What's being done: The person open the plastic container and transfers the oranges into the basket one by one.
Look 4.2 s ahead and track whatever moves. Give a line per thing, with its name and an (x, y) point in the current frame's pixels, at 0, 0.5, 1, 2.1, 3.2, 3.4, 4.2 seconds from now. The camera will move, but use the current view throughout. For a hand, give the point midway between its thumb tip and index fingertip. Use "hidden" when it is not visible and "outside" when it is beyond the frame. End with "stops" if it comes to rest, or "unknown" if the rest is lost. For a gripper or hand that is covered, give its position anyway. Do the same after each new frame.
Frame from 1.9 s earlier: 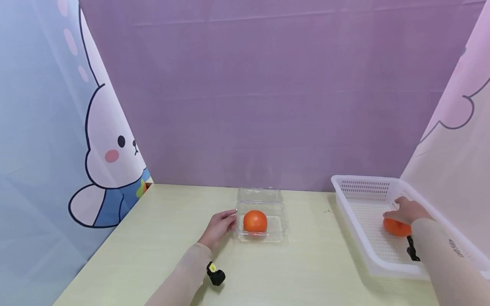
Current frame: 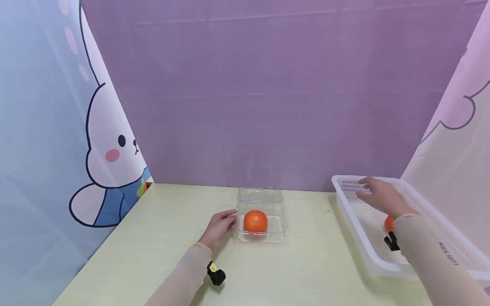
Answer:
right hand: (356, 188) (346, 186) (335, 185) (311, 189) (286, 201) (282, 202) (266, 212)

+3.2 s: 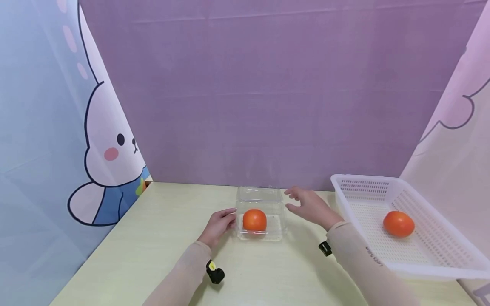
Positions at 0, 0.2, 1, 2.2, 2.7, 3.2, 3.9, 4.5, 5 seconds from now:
right hand: (285, 200) (281, 201) (265, 211) (252, 215) (248, 216) stops

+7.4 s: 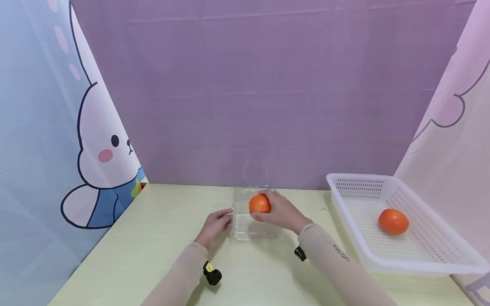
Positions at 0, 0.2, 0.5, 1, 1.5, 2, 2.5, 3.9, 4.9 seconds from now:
orange: (260, 206) (261, 204) (265, 203) (270, 201) (276, 199) (280, 197) (288, 192) (319, 183) (341, 183)

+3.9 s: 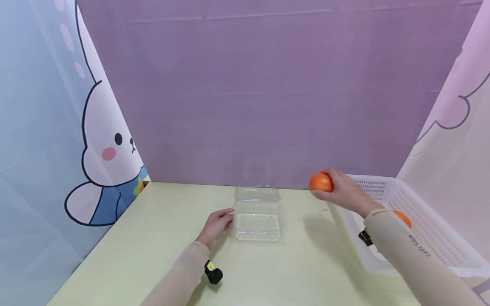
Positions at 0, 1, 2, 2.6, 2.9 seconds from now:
orange: (322, 184) (343, 184) (360, 192) (365, 196) hidden
right hand: (316, 184) (337, 183) (357, 187) (362, 192) unknown

